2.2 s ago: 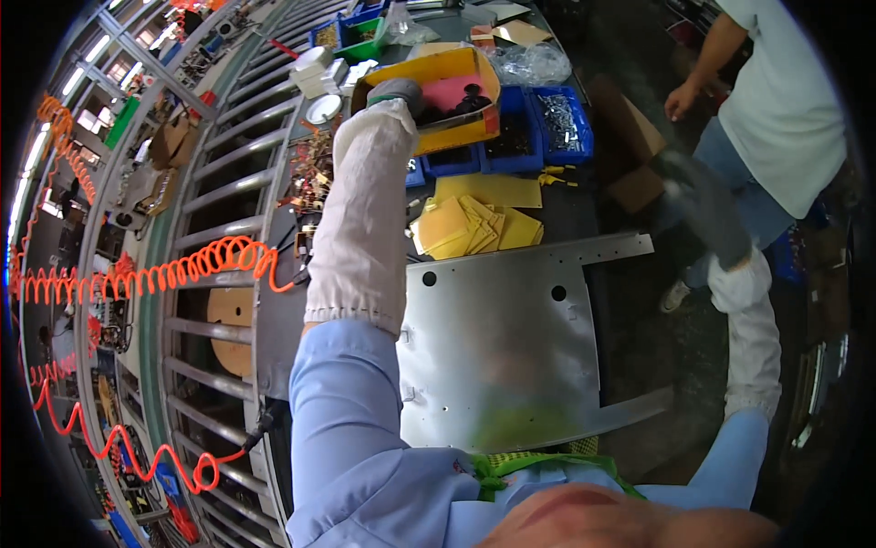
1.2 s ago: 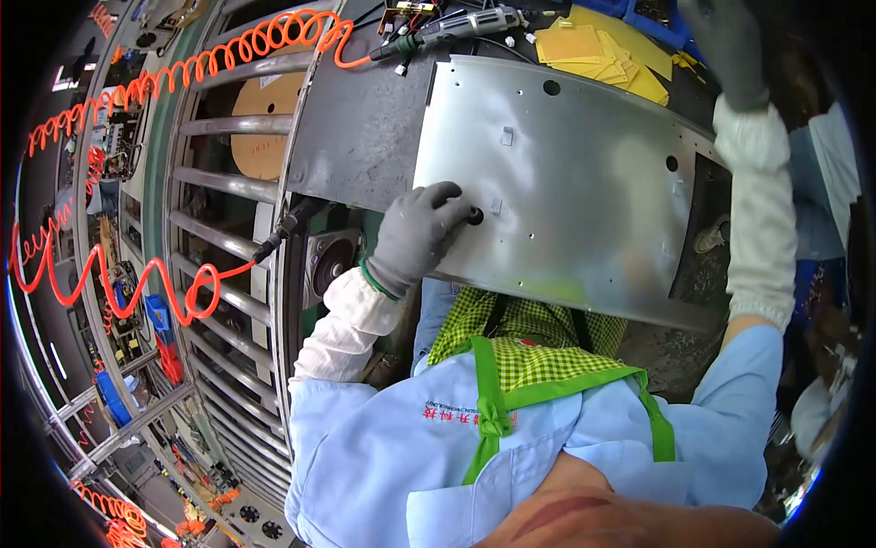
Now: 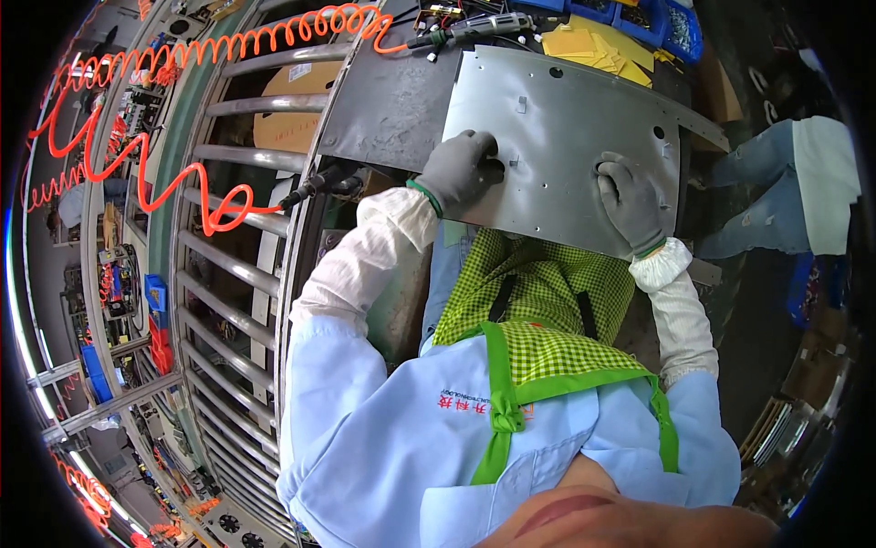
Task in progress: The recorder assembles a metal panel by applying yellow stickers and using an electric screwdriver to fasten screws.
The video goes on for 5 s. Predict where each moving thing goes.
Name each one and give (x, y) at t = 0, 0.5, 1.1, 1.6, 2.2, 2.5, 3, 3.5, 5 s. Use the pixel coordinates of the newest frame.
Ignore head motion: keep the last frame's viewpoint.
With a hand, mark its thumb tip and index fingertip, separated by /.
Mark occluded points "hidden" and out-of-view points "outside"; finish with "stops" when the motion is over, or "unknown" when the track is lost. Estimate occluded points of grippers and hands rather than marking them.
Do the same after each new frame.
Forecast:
left hand: (494, 169)/(489, 157) (490, 178)/(487, 161) (490, 172)/(485, 158) (497, 172)/(484, 158) (478, 186)/(500, 167) (526, 130)/(538, 113) (637, 141)/(642, 126) (639, 143)/(651, 127) (645, 148)/(656, 128)
right hand: (606, 178)/(606, 170) (604, 174)/(605, 167) (605, 174)/(605, 166) (605, 170)/(604, 160) (676, 149)/(680, 141) (655, 138)/(659, 133) (658, 142)/(661, 135) (659, 133)/(665, 130) (664, 136)/(662, 121)

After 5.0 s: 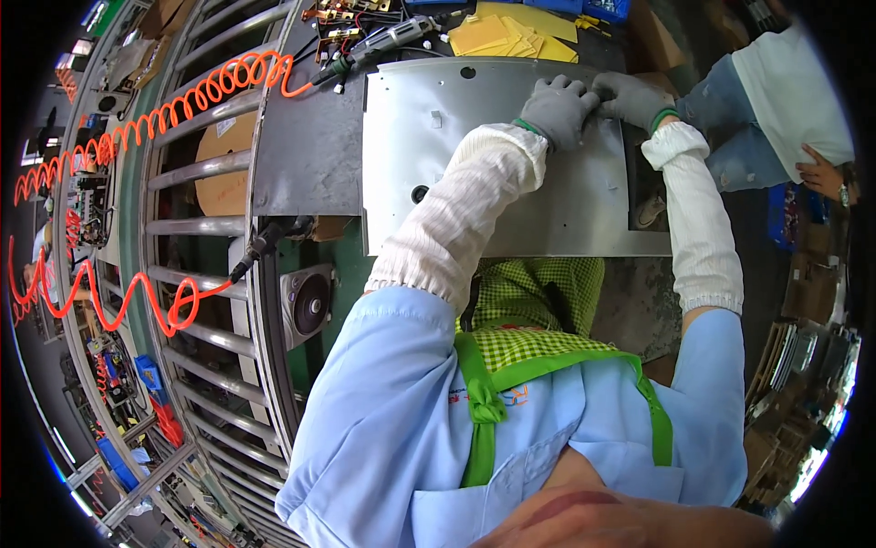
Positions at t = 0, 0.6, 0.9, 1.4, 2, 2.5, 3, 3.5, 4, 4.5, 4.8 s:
left hand: (583, 127)/(591, 103) (585, 124)/(588, 102) (585, 121)/(585, 101) (582, 122)/(588, 108) (577, 130)/(590, 116) (576, 130)/(590, 116) (579, 132)/(589, 114) (585, 119)/(587, 98) (587, 125)/(602, 104) (587, 129)/(598, 112) (496, 44)/(488, 19)
right hand: (602, 108)/(597, 93) (599, 111)/(600, 102) (592, 103)/(598, 99) (609, 118)/(602, 107) (603, 114)/(598, 100) (602, 112)/(597, 100) (602, 106)/(600, 97) (610, 111)/(604, 109) (627, 111)/(622, 102) (562, 44)/(565, 28) (565, 43)/(561, 32)

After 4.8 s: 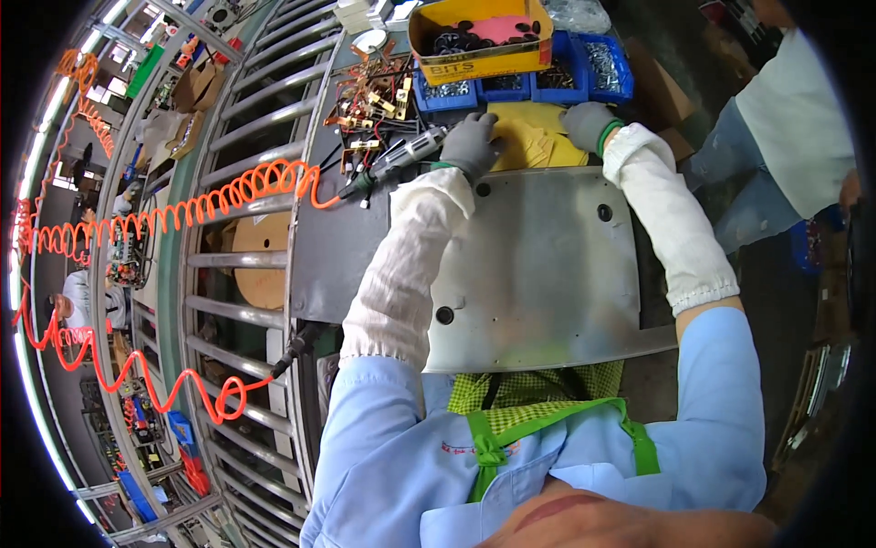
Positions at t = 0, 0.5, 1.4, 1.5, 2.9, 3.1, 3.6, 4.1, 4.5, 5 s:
long yellow sticker: (537, 115) (537, 105) (630, 135) (614, 173) (565, 337) stops
short yellow sticker: hidden (492, 134) (472, 69) (449, 75) (450, 347) stops
power screwdriver with orange coiled hose: (402, 156) (402, 156) (402, 156) (402, 156) (402, 156) (402, 156) (348, 154) (623, 202) (587, 291) (595, 288)
left hand: (508, 148)/(498, 120) (495, 123)/(492, 107) (456, 58)/(452, 56) (454, 66)/(453, 62) (437, 324)/(432, 301) (394, 302)/(384, 277) (311, 215)/(325, 196) (550, 31)/(601, 19) (594, 85)/(595, 68) (585, 59)/(579, 60)
right hand: (575, 132)/(570, 120) (588, 111)/(589, 106) (692, 157)/(693, 147) (690, 199)/(689, 188) (527, 291)/(514, 255) (443, 176)/(420, 161) (386, 150)/(353, 117) (593, 255)/(609, 219) (586, 300)/(604, 260) (588, 302)/(605, 256)

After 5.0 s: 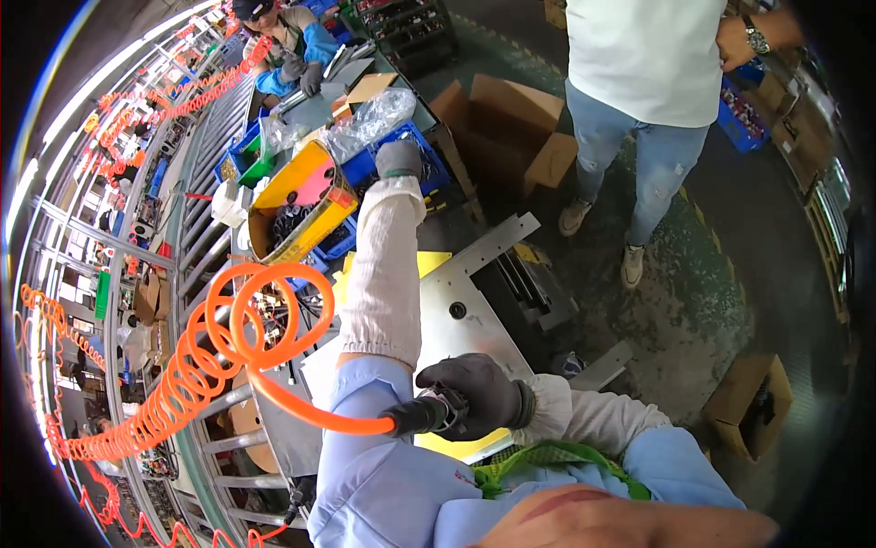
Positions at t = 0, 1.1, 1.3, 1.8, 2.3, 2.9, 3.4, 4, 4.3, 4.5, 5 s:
power screwdriver with orange coiled hose: (433, 410) (433, 402) (431, 404) (416, 495) outside (483, 520) (510, 436) (524, 422) (531, 430) (544, 430) (556, 416)
small silver screws: hidden hidden hidden (402, 308) (433, 392) (474, 399) (512, 353) hidden hidden hidden hidden
left hand: (408, 150)/(405, 152) (379, 134)/(390, 132) (387, 136)/(395, 136) (380, 290)/(394, 277) (409, 387)/(430, 384) (452, 394)/(480, 406) (512, 357)/(510, 353) (493, 385)/(482, 374) (497, 414)/(475, 392) (500, 413)/(478, 390) (502, 413)/(483, 391)
right hand: (433, 423)/(422, 383) (428, 414)/(420, 378) (431, 407)/(421, 377) (448, 375)/(436, 355) (469, 437)/(424, 387) (477, 432)/(462, 389) (497, 369)/(499, 335) (508, 373)/(506, 339) (508, 379)/(511, 350) (516, 380)/(521, 348) (522, 376)/(533, 346)

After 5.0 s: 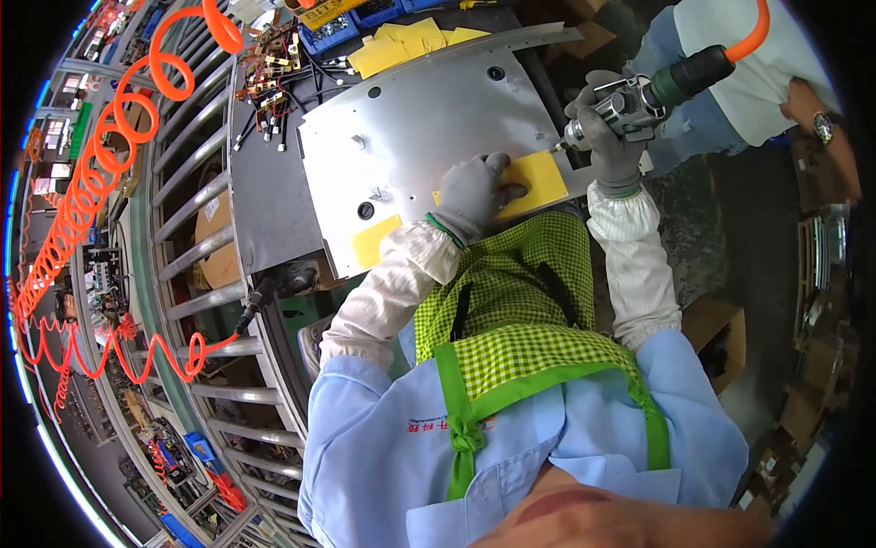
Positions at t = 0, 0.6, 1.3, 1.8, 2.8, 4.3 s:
power screwdriver with orange coiled hose: (637, 101) (626, 84) (607, 78) (619, 77) (608, 78) (522, 75)
left hand: (522, 191)/(503, 166) (521, 187)/(505, 162) (520, 186)/(501, 166) (452, 218)/(434, 182) (455, 218)/(436, 187) (408, 169)/(428, 159)
right hand: (575, 111)/(594, 79) (575, 101)/(583, 68) (559, 103)/(568, 71) (565, 100)/(581, 69) (556, 100)/(570, 69) (463, 108)/(442, 48)

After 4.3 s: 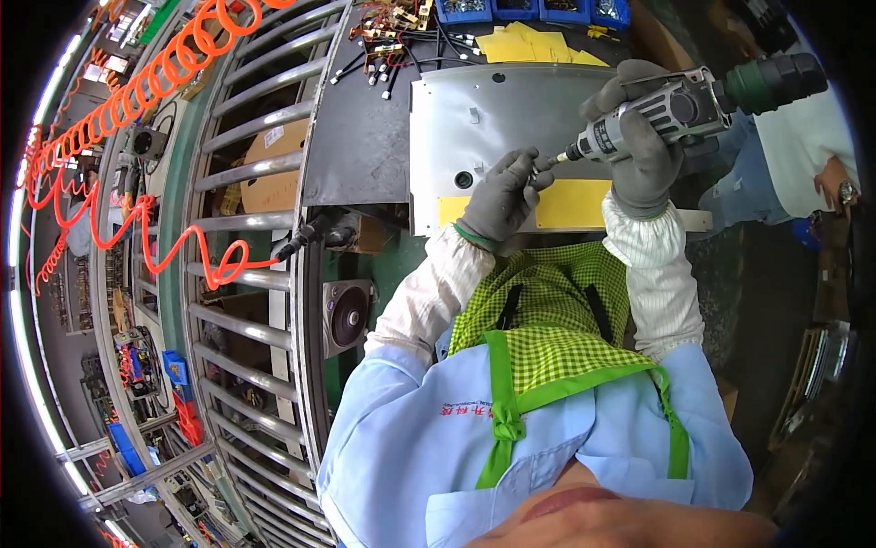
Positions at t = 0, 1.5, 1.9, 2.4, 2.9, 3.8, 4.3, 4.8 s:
power screwdriver with orange coiled hose: (677, 114) (615, 151) (611, 166) (622, 180) (635, 193) (589, 156) (644, 105) (641, 104)
small silver screws: (537, 167) (549, 212) (543, 215) hidden hidden hidden (519, 189) (525, 162)
left hand: (521, 155)/(537, 153) (544, 213)/(540, 214) (541, 213)/(538, 213) (518, 224)/(522, 237) (512, 212)/(515, 241) (509, 212)/(515, 232) (524, 214)/(538, 190) (513, 159)/(528, 153)
right hand: (629, 118)/(624, 68) (569, 173)/(571, 138) (556, 190)/(562, 149) (562, 197)/(574, 155) (592, 200)/(596, 160) (537, 185)/(543, 151) (588, 119)/(585, 77) (598, 110)/(591, 63)

